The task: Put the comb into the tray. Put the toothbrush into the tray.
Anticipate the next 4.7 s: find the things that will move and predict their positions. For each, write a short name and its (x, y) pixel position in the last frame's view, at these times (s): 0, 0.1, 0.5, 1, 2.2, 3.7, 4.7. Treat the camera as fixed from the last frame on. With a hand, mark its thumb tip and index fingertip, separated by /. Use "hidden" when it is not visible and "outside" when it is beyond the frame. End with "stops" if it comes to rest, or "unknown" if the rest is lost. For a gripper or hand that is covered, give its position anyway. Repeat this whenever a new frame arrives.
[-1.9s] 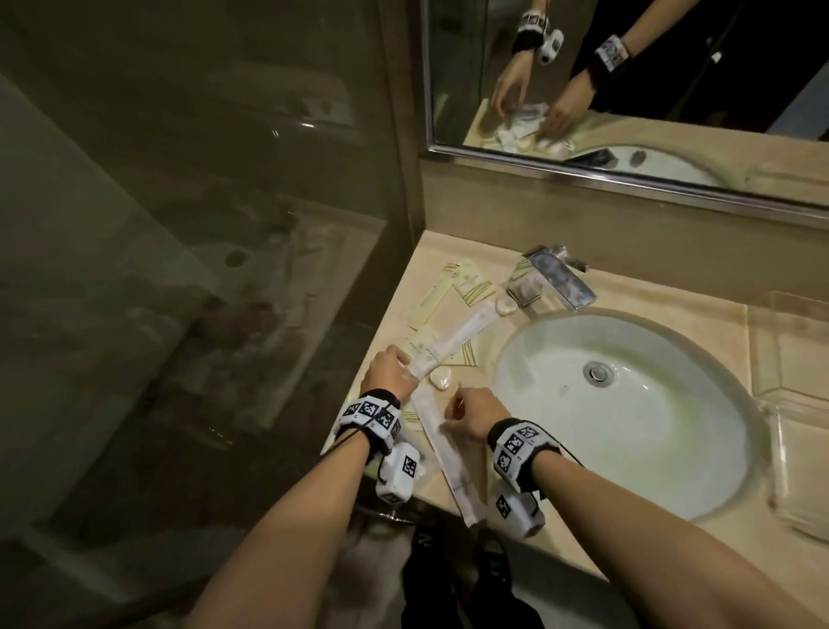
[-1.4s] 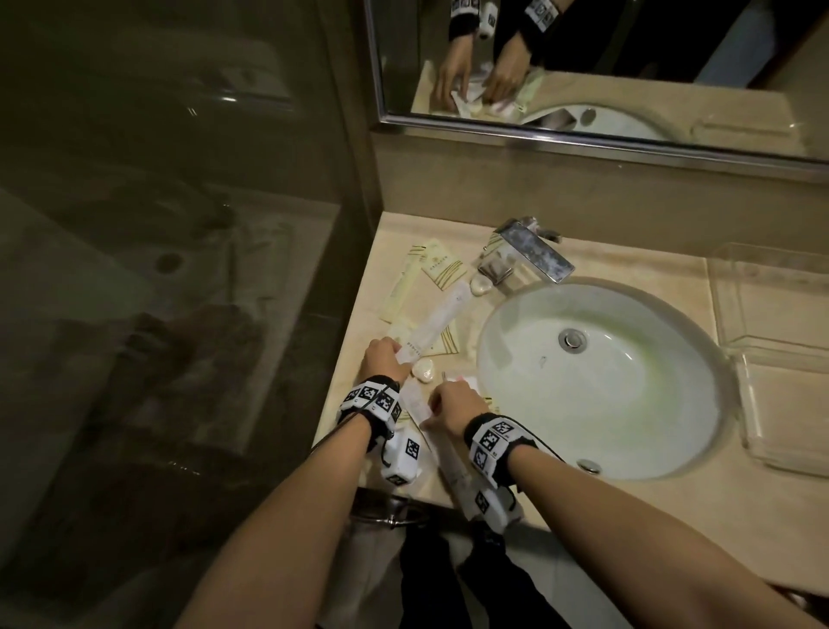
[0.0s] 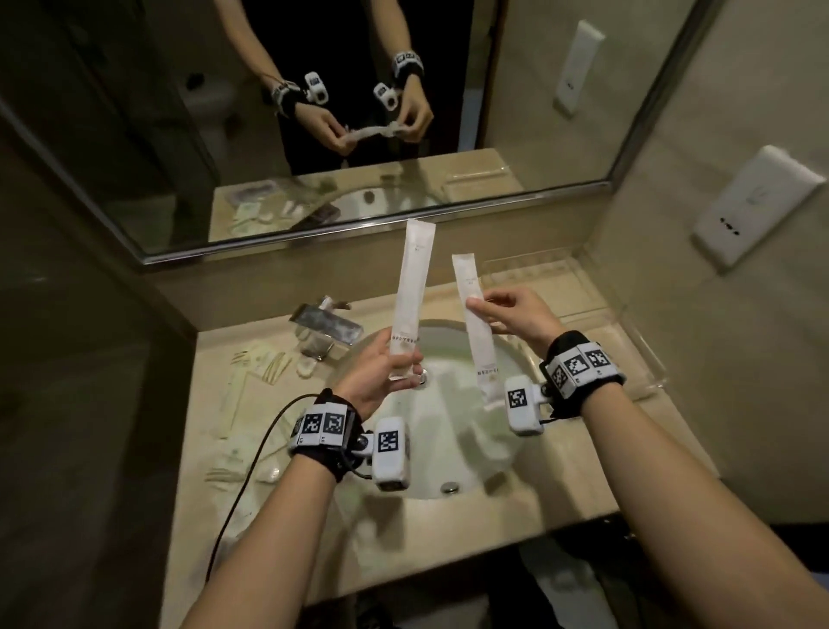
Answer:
long white toothbrush packet: (411, 296) (440, 294) (494, 320) (496, 339) (591, 386) stops
long white toothbrush packet: (478, 329) (516, 322) (596, 335) (598, 383) (604, 390) hidden hidden
left hand: (416, 359)/(416, 337) (448, 340)/(449, 329) (514, 332)/(516, 335) (537, 358)/(527, 349) (563, 384)/(565, 380) (508, 378)/(511, 375) (246, 540)/(247, 533)
right hand: (471, 303)/(470, 307) (509, 296)/(508, 297) (577, 332)/(577, 326) (589, 380)/(585, 374) (645, 360)/(628, 362) (568, 337)/(563, 337) (308, 445)/(309, 445)

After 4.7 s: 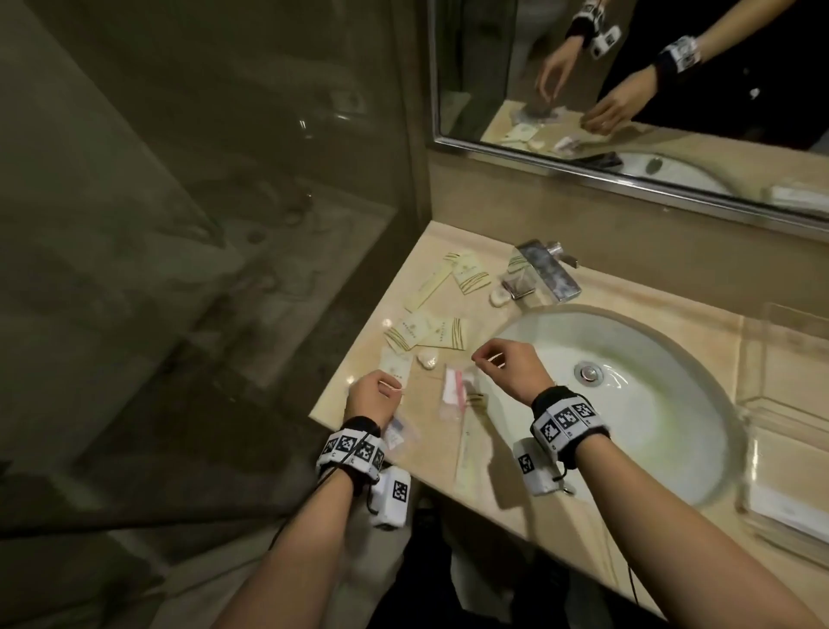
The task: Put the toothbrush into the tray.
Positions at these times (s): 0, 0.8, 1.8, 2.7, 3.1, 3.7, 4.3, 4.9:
long pale yellow comb packet: (471, 444) (480, 416) (371, 304) (382, 294) (487, 269) (754, 363) (797, 420) (744, 415)
long pale yellow comb packet: (430, 283) (430, 283) (432, 279) (439, 254) (557, 232) outside outside outside
left hand: (396, 394)/(399, 390) (422, 359)/(414, 350) (368, 294)/(386, 301) (379, 288)/(395, 294) (488, 264)/(502, 272) (753, 370)/(761, 365) (793, 427)/(799, 418) (740, 419)/(749, 416)
right hand: (478, 360)/(478, 361) (479, 373)/(489, 367) (417, 278)/(440, 286) (430, 262)/(443, 264) (551, 245)/(556, 239) outside outside outside

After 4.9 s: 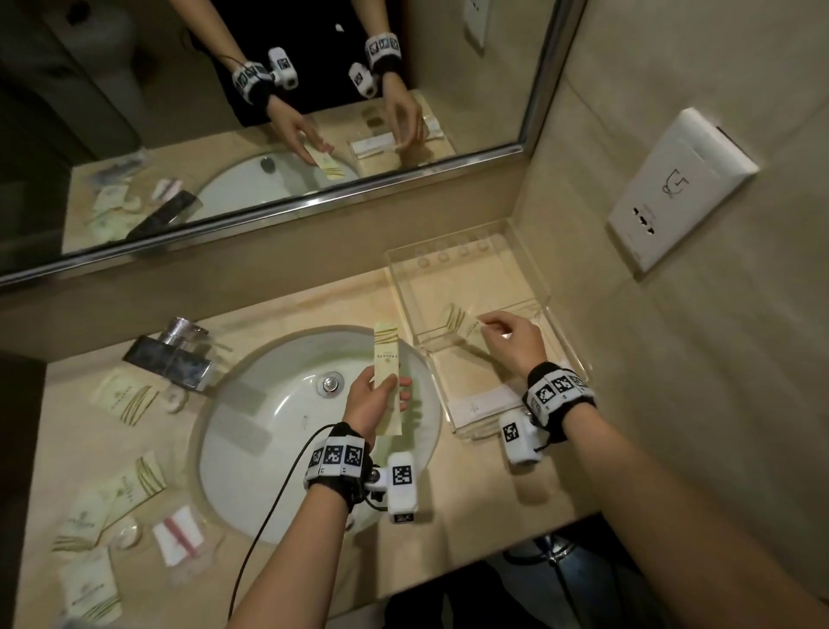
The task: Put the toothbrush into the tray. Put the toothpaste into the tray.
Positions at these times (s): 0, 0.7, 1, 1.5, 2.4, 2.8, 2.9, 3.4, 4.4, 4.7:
long pale yellow comb packet: (387, 379) (393, 364) (400, 362) (477, 338) (479, 347) (473, 346) (475, 346) stops
left hand: (394, 378)/(399, 371) (394, 365)/(395, 352) (400, 363)/(403, 352) (445, 353)/(440, 345) (456, 376)/(464, 356) (452, 380)/(461, 363) (454, 378)/(464, 364) (360, 390)/(370, 384) (48, 612)/(50, 602) (57, 557)/(36, 540)
right hand: (487, 332)/(479, 325) (482, 356)/(501, 363) (486, 354)/(485, 363) (488, 325)/(490, 334) (505, 342)/(533, 338) (510, 349)/(519, 338) (511, 348)/(522, 337) (427, 334)/(426, 332) (127, 496)/(128, 493) (114, 502)/(112, 466)

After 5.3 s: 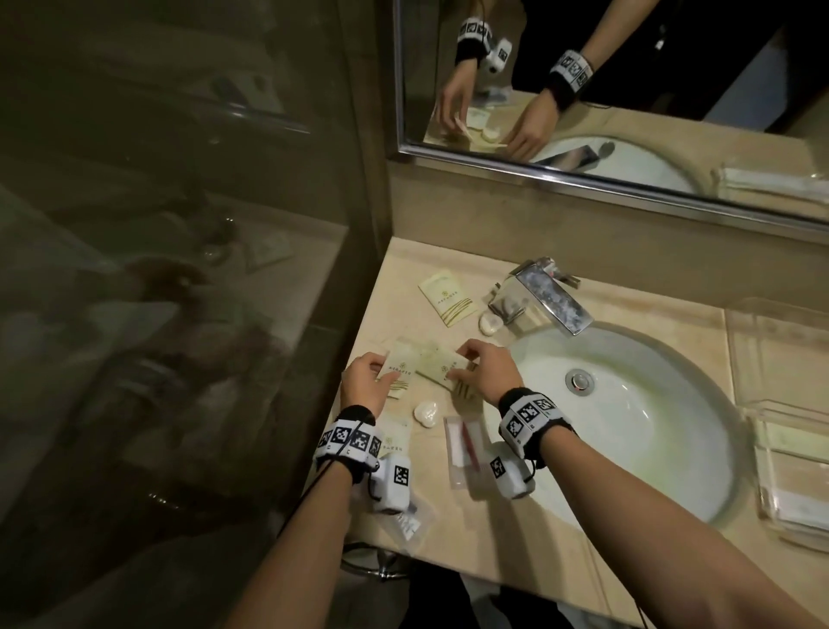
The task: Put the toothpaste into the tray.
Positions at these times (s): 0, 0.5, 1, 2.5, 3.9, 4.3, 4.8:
small pale yellow striped sachet: (399, 368) (522, 305) (721, 375) (756, 428) (787, 474) (791, 474) (788, 464)
small pale yellow striped sachet: (444, 367) (607, 315) outside (781, 473) hidden hidden hidden
left hand: (399, 374)/(385, 366) (533, 312)/(520, 298) (760, 389)/(741, 369) (797, 438)/(787, 428) (794, 476)/(811, 471) (796, 488)/(811, 468) (811, 458)/(815, 450)
right hand: (448, 375)/(459, 358) (622, 330)/(628, 314) outside outside outside outside outside

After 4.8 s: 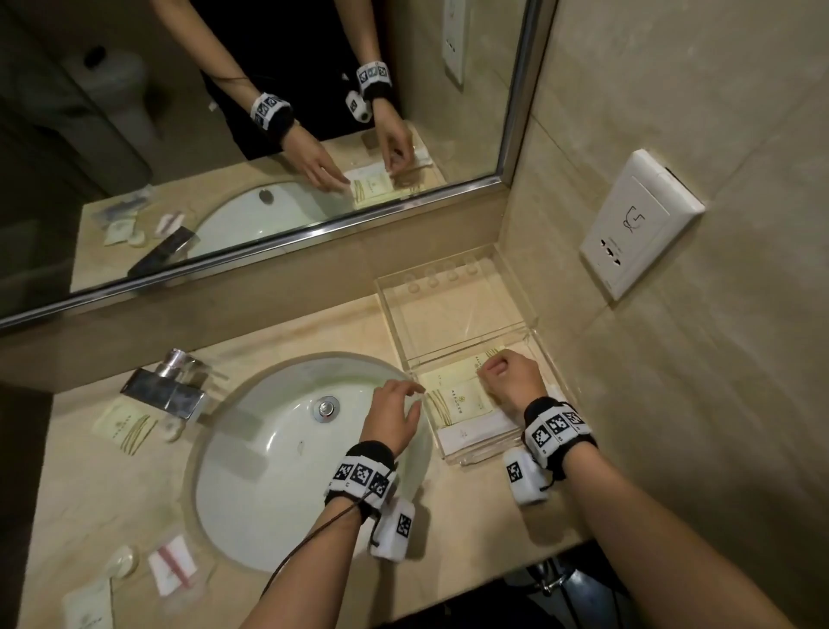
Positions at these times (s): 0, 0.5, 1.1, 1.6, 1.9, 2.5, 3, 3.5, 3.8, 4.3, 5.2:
clear packet with dark item: outside outside outside outside outside (125, 585) (316, 442) (472, 390) (486, 386) (493, 386) (493, 386)
clear packet with white and pink contents: (174, 567) (174, 567) (174, 567) (168, 569) (178, 565) (185, 511) (392, 391) (538, 351) (538, 349) (527, 353) (511, 376)
left hand: (417, 401)/(425, 390) (261, 459)/(264, 458) outside/(97, 621) outside outside (52, 614)/(36, 603) (288, 449)/(282, 438) (474, 382)/(453, 384) (463, 377)/(450, 374) (476, 389)/(462, 377) (498, 382)/(489, 383)
right hand: (479, 374)/(485, 373) (329, 394)/(334, 391) (177, 529)/(185, 523) (149, 601)/(154, 546) (159, 596)/(162, 534) (161, 528)/(182, 504) (382, 394)/(396, 383) (545, 345)/(555, 334) (546, 343)/(555, 329) (535, 348)/(545, 336) (533, 381)/(536, 363)

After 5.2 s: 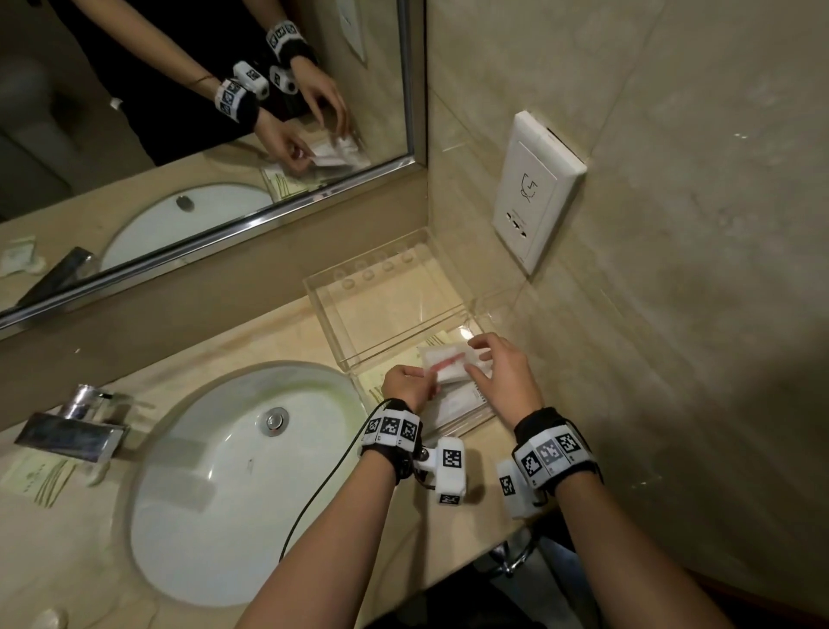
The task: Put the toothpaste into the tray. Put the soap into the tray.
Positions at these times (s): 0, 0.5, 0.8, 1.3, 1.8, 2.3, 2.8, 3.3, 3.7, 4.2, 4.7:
pale cream striped sachet: outside outside outside outside outside outside outside outside outside outside (209, 386)
small pale yellow striped sachet: (38, 477) (38, 477) (38, 477) (38, 477) (38, 477) (38, 477) (38, 477) (29, 493) (46, 518) (35, 453) (314, 337)
left hand: (436, 371)/(427, 374) (449, 373)/(440, 387) (451, 372)/(436, 382) (442, 374)/(424, 380) (312, 418)/(308, 426) (58, 571)/(54, 577) outside outside outside outside (186, 379)/(186, 371)
right hand: (468, 366)/(469, 347) (470, 376)/(466, 351) (460, 383)/(456, 359) (462, 386)/(454, 367) (347, 386)/(344, 377) (96, 507)/(97, 499) (17, 554)/(32, 510) (10, 549)/(24, 509) (21, 552)/(43, 510) outside (293, 351)/(305, 324)

